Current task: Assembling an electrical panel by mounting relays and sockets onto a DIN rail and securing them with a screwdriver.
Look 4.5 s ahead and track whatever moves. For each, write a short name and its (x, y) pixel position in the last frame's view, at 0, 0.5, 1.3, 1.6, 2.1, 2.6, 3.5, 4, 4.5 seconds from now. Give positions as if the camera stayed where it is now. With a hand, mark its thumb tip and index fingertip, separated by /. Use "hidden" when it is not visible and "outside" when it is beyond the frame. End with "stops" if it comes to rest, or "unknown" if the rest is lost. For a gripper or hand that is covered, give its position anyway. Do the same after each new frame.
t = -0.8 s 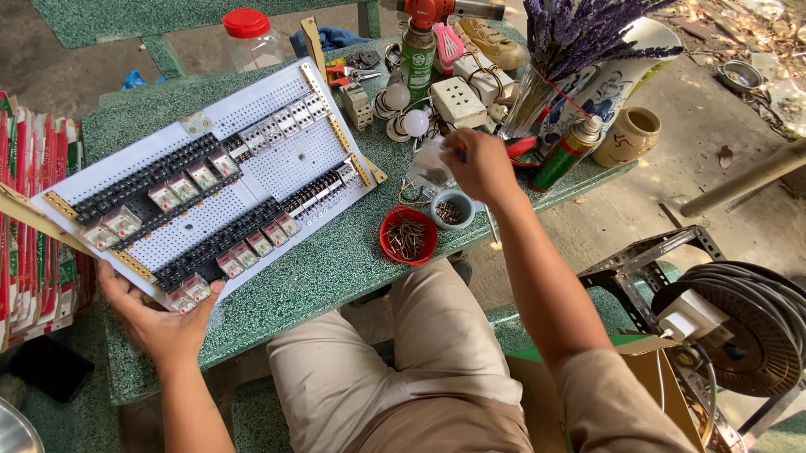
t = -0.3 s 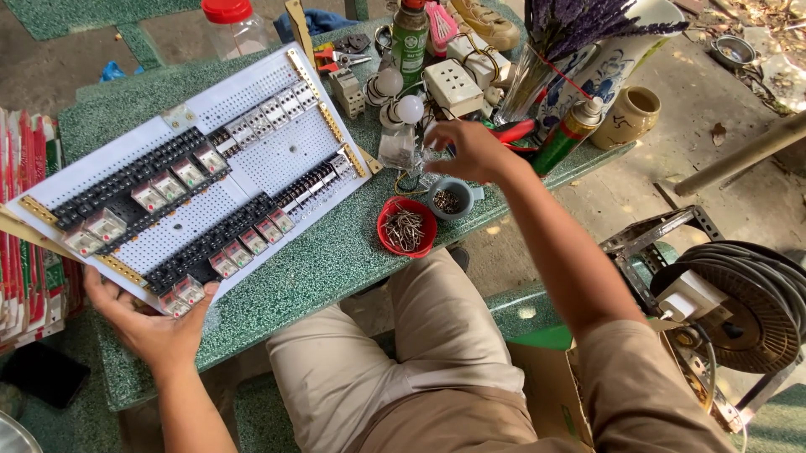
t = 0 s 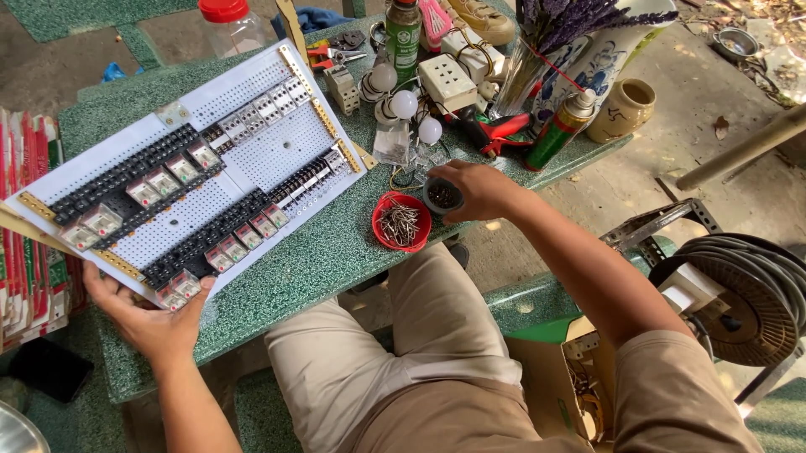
white perforated electrical panel with relays: (191, 176) (189, 182) (178, 192) (180, 197) (179, 197) (180, 199) (185, 202) (181, 210) (181, 210)
small blue cup of screws: (443, 194) (347, 232) (300, 265) stops
orange and blue screwdriver: hidden hidden hidden hidden (375, 239) (333, 259) (308, 264) (318, 267) (313, 314)
left hand: (206, 276)/(91, 263) (209, 280)/(84, 265) (206, 280)/(78, 270) (209, 285)/(77, 281) (207, 284)/(83, 282) (211, 286)/(70, 285) (216, 286)/(92, 287) (218, 320)/(151, 329) (269, 312)/(276, 301)
right hand: (446, 224)/(429, 172) (349, 270)/(333, 205) (391, 259)/(371, 222) (395, 244)/(380, 209) (368, 256)/(369, 237) (337, 259)/(355, 258) (306, 267)/(319, 270) (317, 271)/(335, 274) (317, 322)/(343, 322)

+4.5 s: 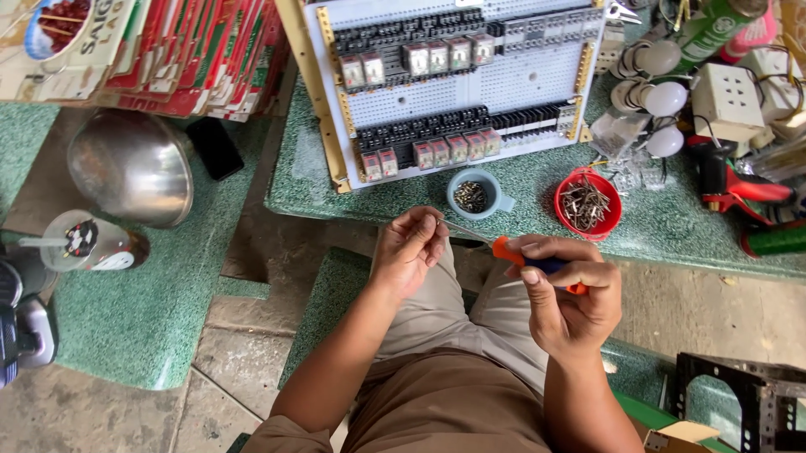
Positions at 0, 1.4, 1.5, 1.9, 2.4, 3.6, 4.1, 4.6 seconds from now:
orange and blue screwdriver: (523, 255) (404, 251) (398, 249) (382, 237) (380, 233) (368, 236) (366, 235) (376, 236)
left hand: (430, 218)/(439, 213) (370, 200)/(383, 200) (368, 195)/(383, 196) (373, 194)/(384, 188) stops
right hand: (523, 266)/(548, 282) (411, 276)/(410, 282) (402, 278)/(400, 283) (386, 265)/(384, 271) (384, 260)/(382, 266) (373, 281)/(360, 257) (384, 279)/(362, 257) (388, 281)/(369, 254)

